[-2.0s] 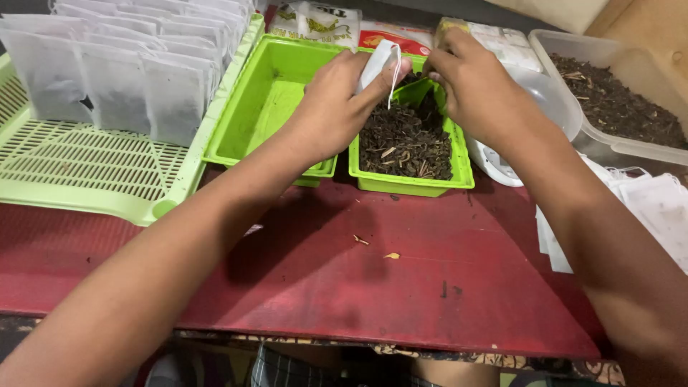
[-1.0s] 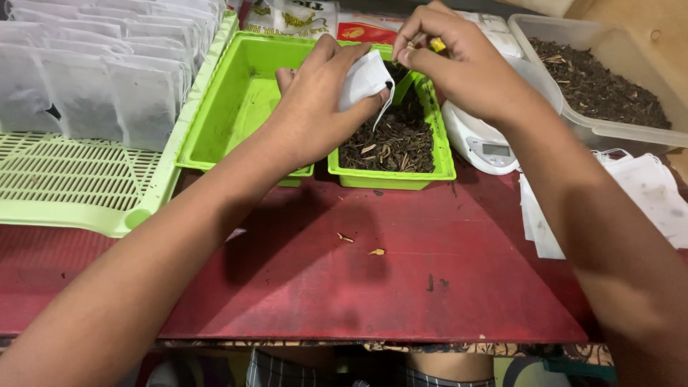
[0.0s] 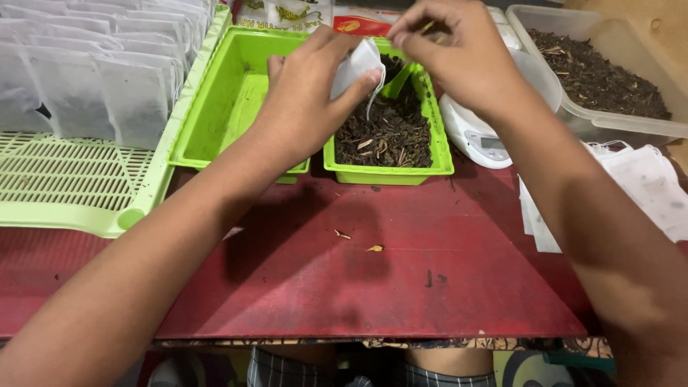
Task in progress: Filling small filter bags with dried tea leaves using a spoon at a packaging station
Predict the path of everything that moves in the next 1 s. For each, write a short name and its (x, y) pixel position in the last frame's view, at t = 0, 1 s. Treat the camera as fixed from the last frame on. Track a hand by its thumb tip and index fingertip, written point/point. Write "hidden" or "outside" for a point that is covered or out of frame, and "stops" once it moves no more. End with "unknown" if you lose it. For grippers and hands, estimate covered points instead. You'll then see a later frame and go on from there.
white filter bag: (359, 70) (345, 58)
left hand: (378, 74)/(371, 46) (368, 57)/(345, 54)
right hand: (397, 41)/(389, 38) (429, 56)/(415, 66)

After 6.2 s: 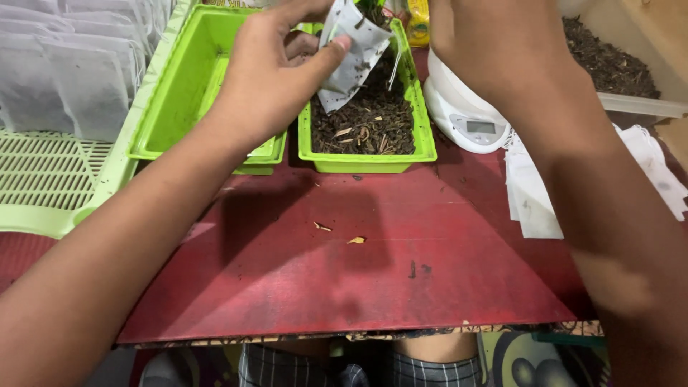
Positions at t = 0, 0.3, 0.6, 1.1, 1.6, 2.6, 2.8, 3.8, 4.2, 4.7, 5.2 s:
white filter bag: (350, 54) (346, 48) (359, 58) (331, 47) (324, 51) (333, 52) (332, 52) (330, 45) stops
green plastic spoon: hidden hidden (409, 44) (413, 4) outside (401, 25) (401, 29) (413, 26) (391, 44) (382, 55) (407, 39)
left hand: (345, 41)/(350, 9) (352, 44)/(343, 20) (376, 68)/(371, 27) (344, 32)/(334, 29) (337, 23)/(313, 26) (352, 48)/(333, 37) (356, 50)/(334, 38) (345, 43)/(326, 31) (350, 55)/(323, 38) (342, 56)/(326, 34) (350, 53)/(318, 27)

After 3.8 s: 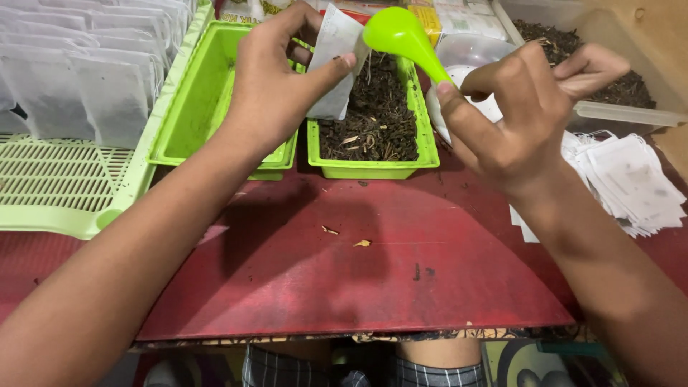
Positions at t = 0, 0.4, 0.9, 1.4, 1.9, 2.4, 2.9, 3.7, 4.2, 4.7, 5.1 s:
green plastic spoon: (412, 43) (391, 60) (383, 69) (406, 54) (409, 69) (411, 78) (411, 80) (404, 84) (409, 88) (401, 91) (390, 84)
left hand: (348, 59)/(331, 48) (353, 69)/(328, 53) (346, 70)/(331, 50) (353, 67)/(324, 44) (354, 73)/(327, 48) (353, 70)/(324, 47) (352, 70)/(322, 46) (350, 70)/(326, 48) (351, 72)/(325, 45) (343, 78)/(328, 48) (350, 74)/(334, 51)
right hand: (447, 79)/(448, 113) (441, 75)/(463, 118) (428, 86)/(448, 124) (437, 84)/(458, 113) (440, 91)/(462, 125) (433, 104)/(457, 136) (444, 107)/(464, 143) (439, 109)/(459, 146) (436, 113)/(455, 146) (427, 119)/(454, 154) (425, 113)/(446, 145)

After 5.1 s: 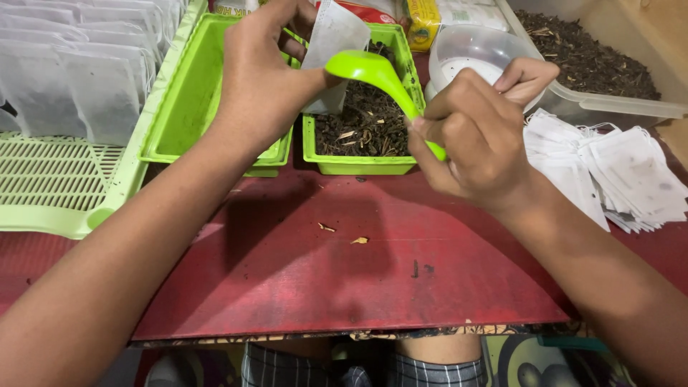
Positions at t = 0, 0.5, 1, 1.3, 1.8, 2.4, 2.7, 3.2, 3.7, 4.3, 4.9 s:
white filter bag: (330, 48) (330, 51) (327, 52) (325, 52) (324, 51) (329, 52) (330, 54) (329, 53) (326, 52) (359, 58) (382, 80)
green plastic spoon: (384, 75) (387, 75) (380, 73) (389, 62) (385, 61) (396, 55) (413, 47) (405, 63) (408, 73) (399, 96) (399, 96)
left hand: (344, 65)/(327, 41) (342, 65)/(324, 42) (337, 64)/(324, 35) (344, 64)/(320, 31) (339, 57)/(317, 30) (349, 63)/(324, 32) (352, 69)/(318, 32) (341, 67)/(324, 32) (328, 31)/(312, 28) (347, 35)/(323, 29) (384, 91)/(372, 78)
right hand: (420, 104)/(441, 138) (425, 100)/(444, 135) (421, 95)/(438, 134) (432, 80)/(449, 120) (438, 79)/(439, 109) (456, 57)/(484, 103) (472, 44)/(491, 75) (453, 65)/(468, 104) (435, 68)/(444, 90) (415, 88)/(405, 83) (413, 83)/(432, 92)

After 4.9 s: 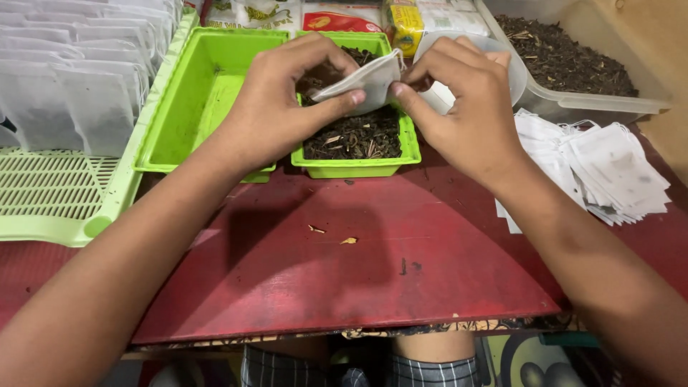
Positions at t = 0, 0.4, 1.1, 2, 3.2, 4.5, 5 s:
white filter bag: (363, 85) (368, 89) (478, 37) (473, 82) stops
left hand: (364, 95)/(352, 84) (366, 83)/(351, 83) (352, 66)/(351, 70) (371, 107)/(372, 84) (463, 57)/(455, 48) (472, 29)/(457, 65) (476, 28)/(464, 62)
right hand: (393, 87)/(411, 95) (379, 97)/(400, 90) (511, 17)/(507, 18) (552, 29)/(555, 44) (537, 39)/(537, 51) stops

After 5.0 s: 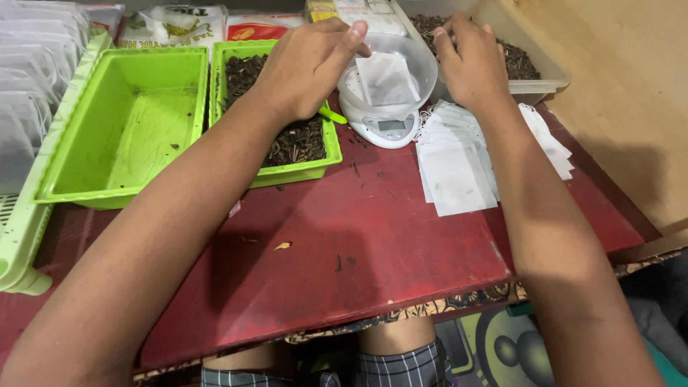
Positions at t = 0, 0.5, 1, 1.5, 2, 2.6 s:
left hand: (360, 27)/(369, 60) (360, 31)/(372, 62) (361, 33)/(375, 60) (366, 53)/(361, 57) stops
right hand: (440, 30)/(441, 43) (439, 30)/(442, 45) (436, 35)/(438, 46) (436, 37)/(436, 46) (447, 42)/(434, 45) (454, 30)/(453, 8)

